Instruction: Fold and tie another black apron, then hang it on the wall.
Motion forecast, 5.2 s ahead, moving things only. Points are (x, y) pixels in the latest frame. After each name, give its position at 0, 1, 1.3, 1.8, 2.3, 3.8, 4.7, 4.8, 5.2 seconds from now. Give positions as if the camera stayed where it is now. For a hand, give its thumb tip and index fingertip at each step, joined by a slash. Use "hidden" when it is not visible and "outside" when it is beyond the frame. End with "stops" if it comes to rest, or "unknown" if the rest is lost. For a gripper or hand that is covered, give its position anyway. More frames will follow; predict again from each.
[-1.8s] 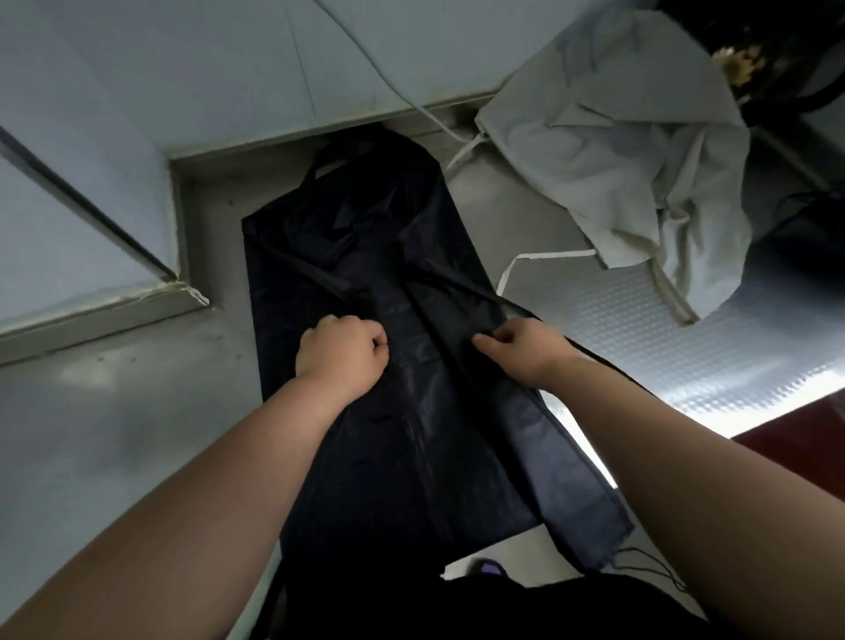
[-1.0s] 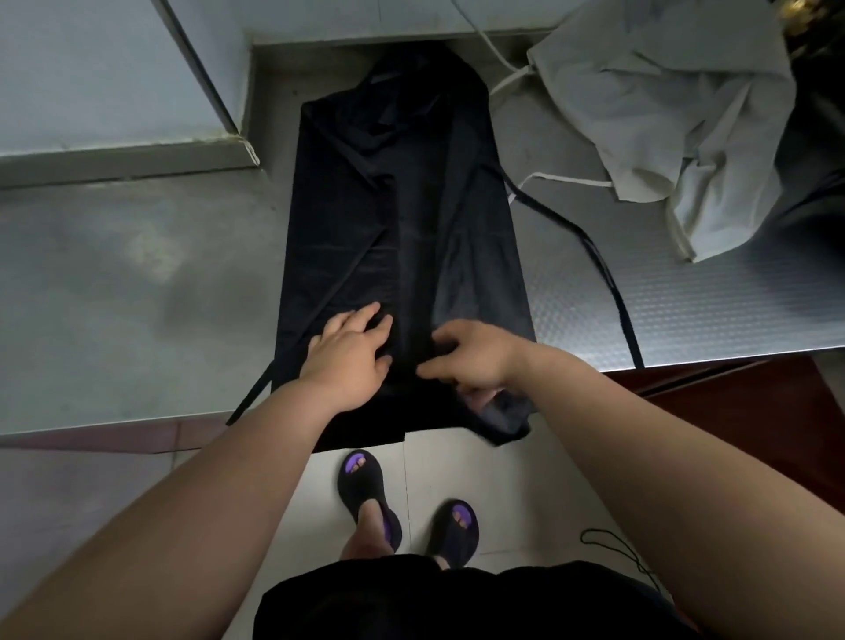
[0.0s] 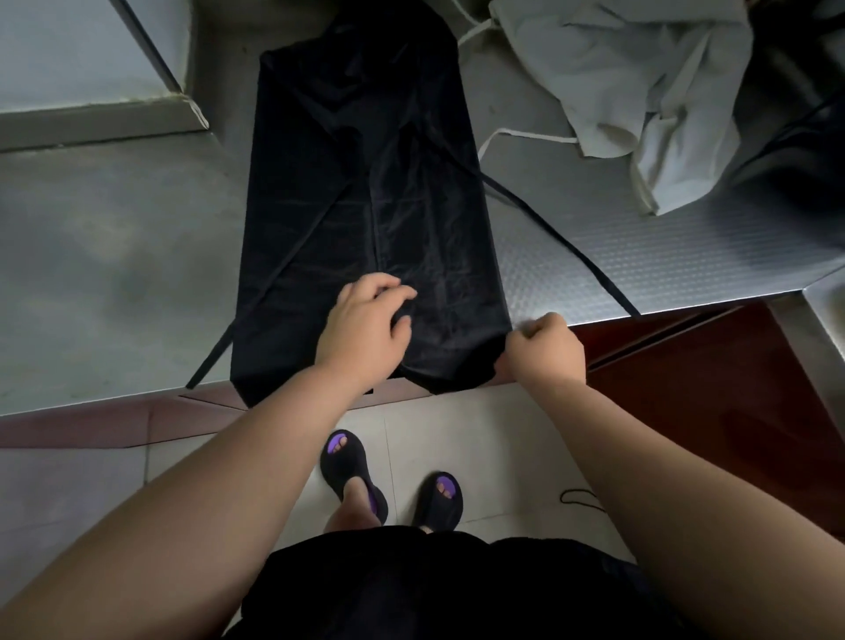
black apron with gold print: (370, 198) (401, 208) (401, 211) (382, 205) (382, 199) (379, 188) (381, 169) stops
left hand: (408, 312)/(416, 287) (520, 301)/(537, 291) (405, 285)/(413, 268) (394, 294)/(357, 290) (384, 282)/(377, 292) (369, 140)/(358, 90) (366, 104)/(364, 96) (366, 105)/(362, 97) (333, 77)/(342, 85)
right hand: (515, 335)/(523, 334) (534, 396)/(535, 394) (513, 314)/(514, 298) (403, 307)/(426, 300) (404, 286)/(418, 303) (382, 149)/(381, 105) (357, 100)/(356, 105) (357, 103)/(357, 107) (370, 75)/(366, 84)

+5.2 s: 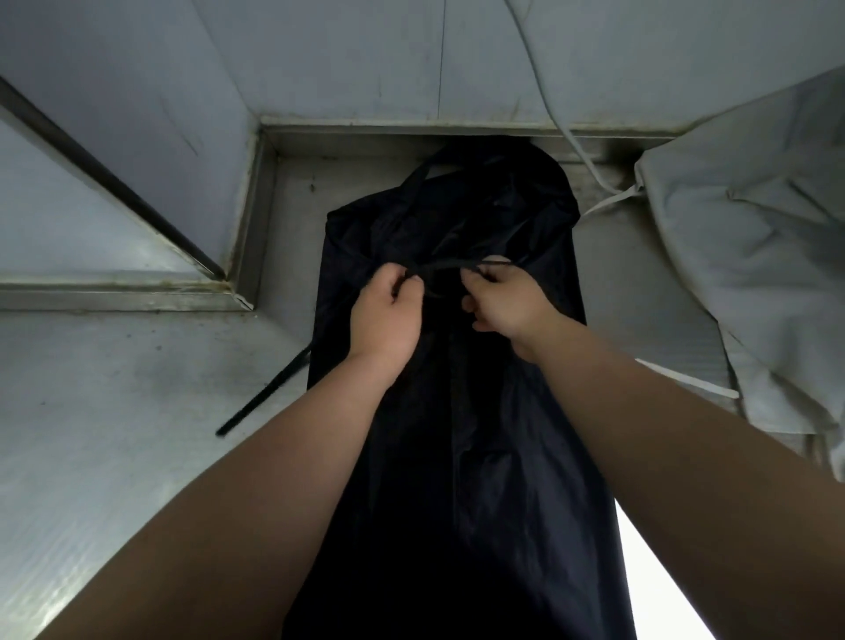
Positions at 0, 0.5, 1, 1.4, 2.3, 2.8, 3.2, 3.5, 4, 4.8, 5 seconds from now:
black apron with gold print: (453, 389) (451, 400) (453, 420) (445, 407) (448, 528) (440, 542) (443, 483) (440, 472) (442, 474) (444, 408) (445, 406)
left hand: (413, 270)/(422, 274) (286, 295)/(299, 288) (412, 390)/(413, 348) (415, 389)/(408, 324) outside outside (341, 614)/(341, 599) (332, 608)/(329, 575) outside/(382, 608) (304, 540)/(283, 510) (298, 560)/(334, 521)
right hand: (460, 264)/(453, 270) (605, 284)/(584, 280) (481, 381)/(487, 347) (461, 401)/(470, 324) outside/(459, 637) outside outside/(529, 624) (539, 629)/(557, 591) outside/(505, 603) (587, 558)/(596, 514) (540, 569)/(529, 512)

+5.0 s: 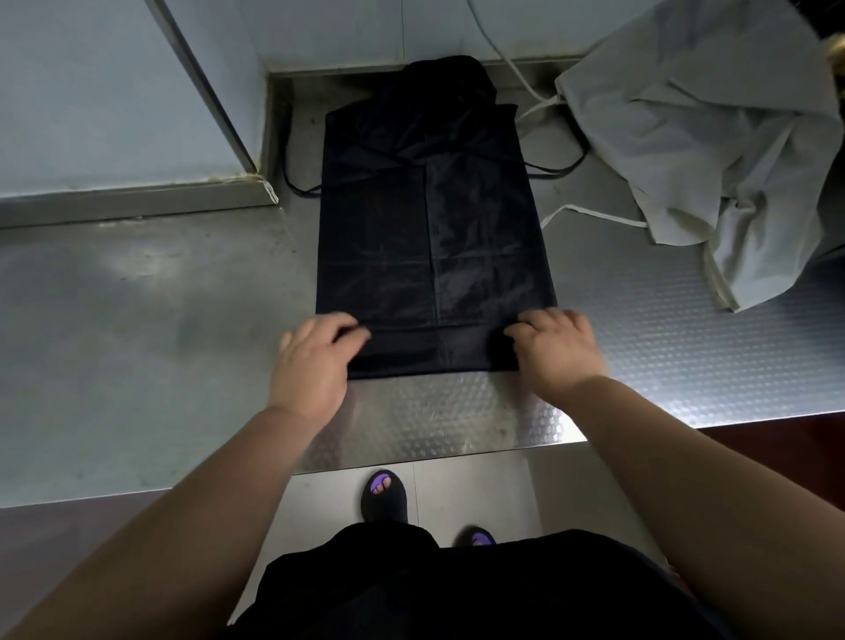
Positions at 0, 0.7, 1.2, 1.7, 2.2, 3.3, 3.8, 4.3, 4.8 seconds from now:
black apron with gold print: (430, 231) (431, 215) (429, 217) (427, 227) (421, 231) (429, 281) (429, 296) stops
left hand: (334, 364)/(358, 333) (358, 330)/(362, 326) (348, 329)/(372, 297) (354, 318)/(355, 328) (386, 358)/(368, 312) (364, 381)/(355, 359) (326, 355)/(343, 341) (338, 348)/(367, 318) (345, 338)/(359, 311)
right hand: (513, 343)/(502, 316) (514, 340)/(507, 317) (475, 352)/(490, 303) (507, 329)/(513, 321) (481, 336)/(486, 307) (487, 356)/(512, 356) (506, 360)/(489, 338) (469, 311)/(468, 298) (476, 319)/(494, 318)

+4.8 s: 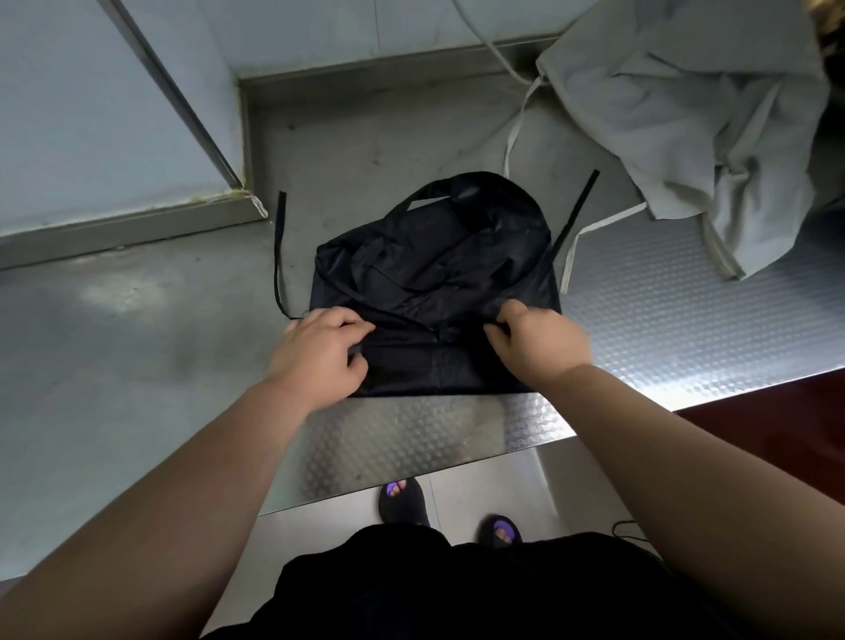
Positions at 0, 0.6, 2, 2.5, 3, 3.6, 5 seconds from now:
black apron with gold print: (436, 293) (440, 298) (439, 337) (442, 337) (433, 330) (443, 327) (435, 297)
left hand: (360, 350)/(370, 321) (323, 342)/(309, 330) (387, 383)/(372, 365) (399, 381)/(393, 307) (372, 291)/(377, 284) (410, 289)/(391, 263) (372, 262)/(341, 265)
right hand: (493, 316)/(509, 313) (532, 330)/(550, 312) (508, 332)/(522, 294) (488, 261)/(477, 270) (477, 259)/(493, 217) (474, 235)/(519, 200) (427, 238)/(438, 224)

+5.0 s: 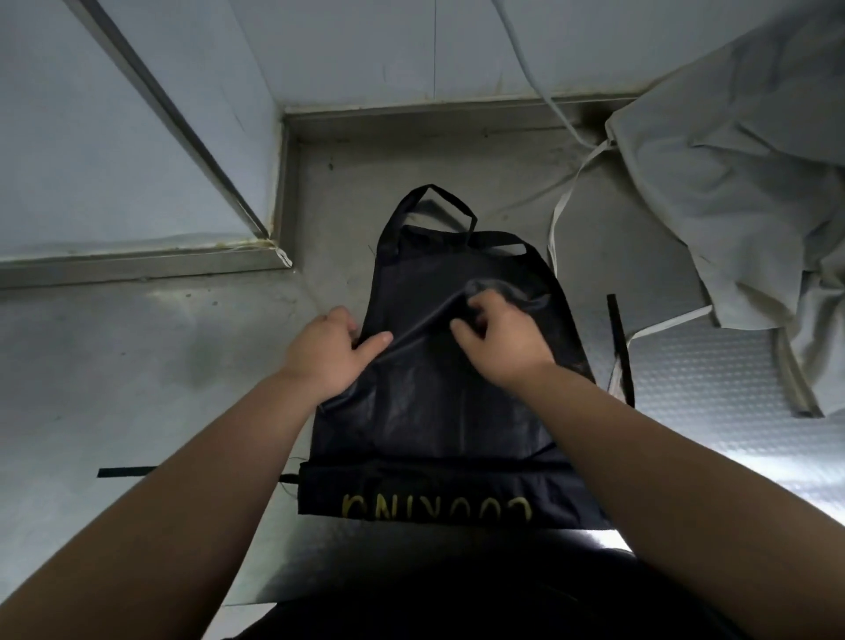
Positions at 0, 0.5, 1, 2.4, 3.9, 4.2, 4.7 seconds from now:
black apron with gold print: (449, 383) (440, 365) (441, 378) (447, 384) (458, 363) (453, 399) (460, 391)
left hand: (387, 335)/(355, 329) (351, 349)/(334, 351) (333, 390)/(327, 379) (393, 488)/(402, 448) (421, 466)/(414, 364) (411, 433)/(412, 400) (395, 396)/(424, 369)
right hand: (449, 322)/(465, 301) (386, 396)/(421, 322) (384, 393)/(409, 340) (485, 495)/(507, 464) (477, 450)/(519, 370) (485, 455)/(517, 431) (493, 424)/(509, 418)

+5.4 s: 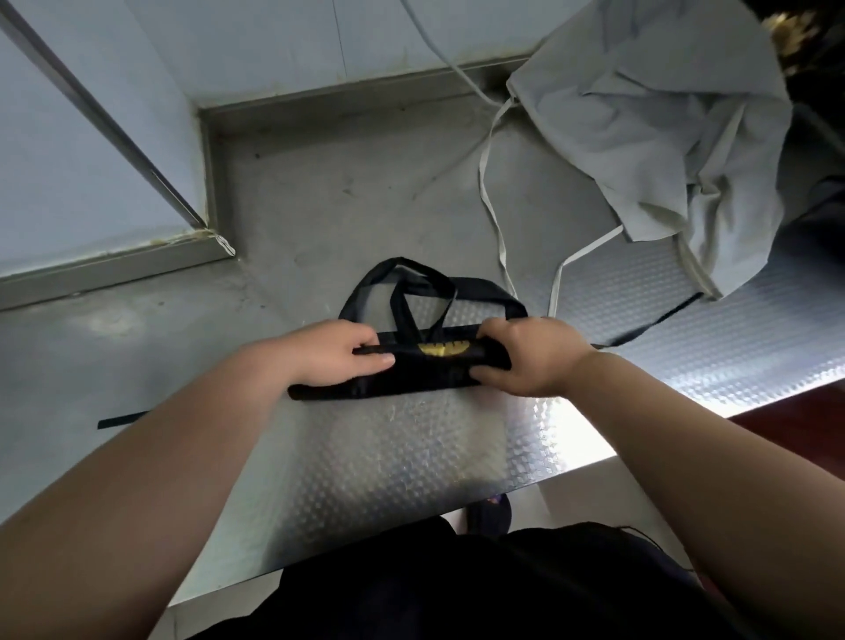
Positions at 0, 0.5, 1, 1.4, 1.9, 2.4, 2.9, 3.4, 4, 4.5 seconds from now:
black apron with gold print: (429, 363) (429, 357) (435, 380) (417, 381) (414, 381) (458, 380) (474, 374) (442, 370) (441, 374) (436, 376)
left hand: (394, 358)/(376, 360) (389, 351)/(401, 320) (393, 386)/(415, 339) (329, 382)/(275, 375) (354, 370)/(315, 373) (428, 391)/(410, 380) (428, 381)/(416, 362) (442, 367)/(433, 347) (440, 350)/(449, 348) (436, 362)/(443, 369)
right hand: (468, 368)/(478, 335) (468, 331)/(462, 311) (460, 312)/(453, 277) (480, 394)/(470, 372) (423, 391)/(428, 337) (488, 376)/(497, 360) (523, 341)/(574, 354) (449, 375)/(451, 343) (444, 355)/(451, 376) (444, 349)/(459, 378)

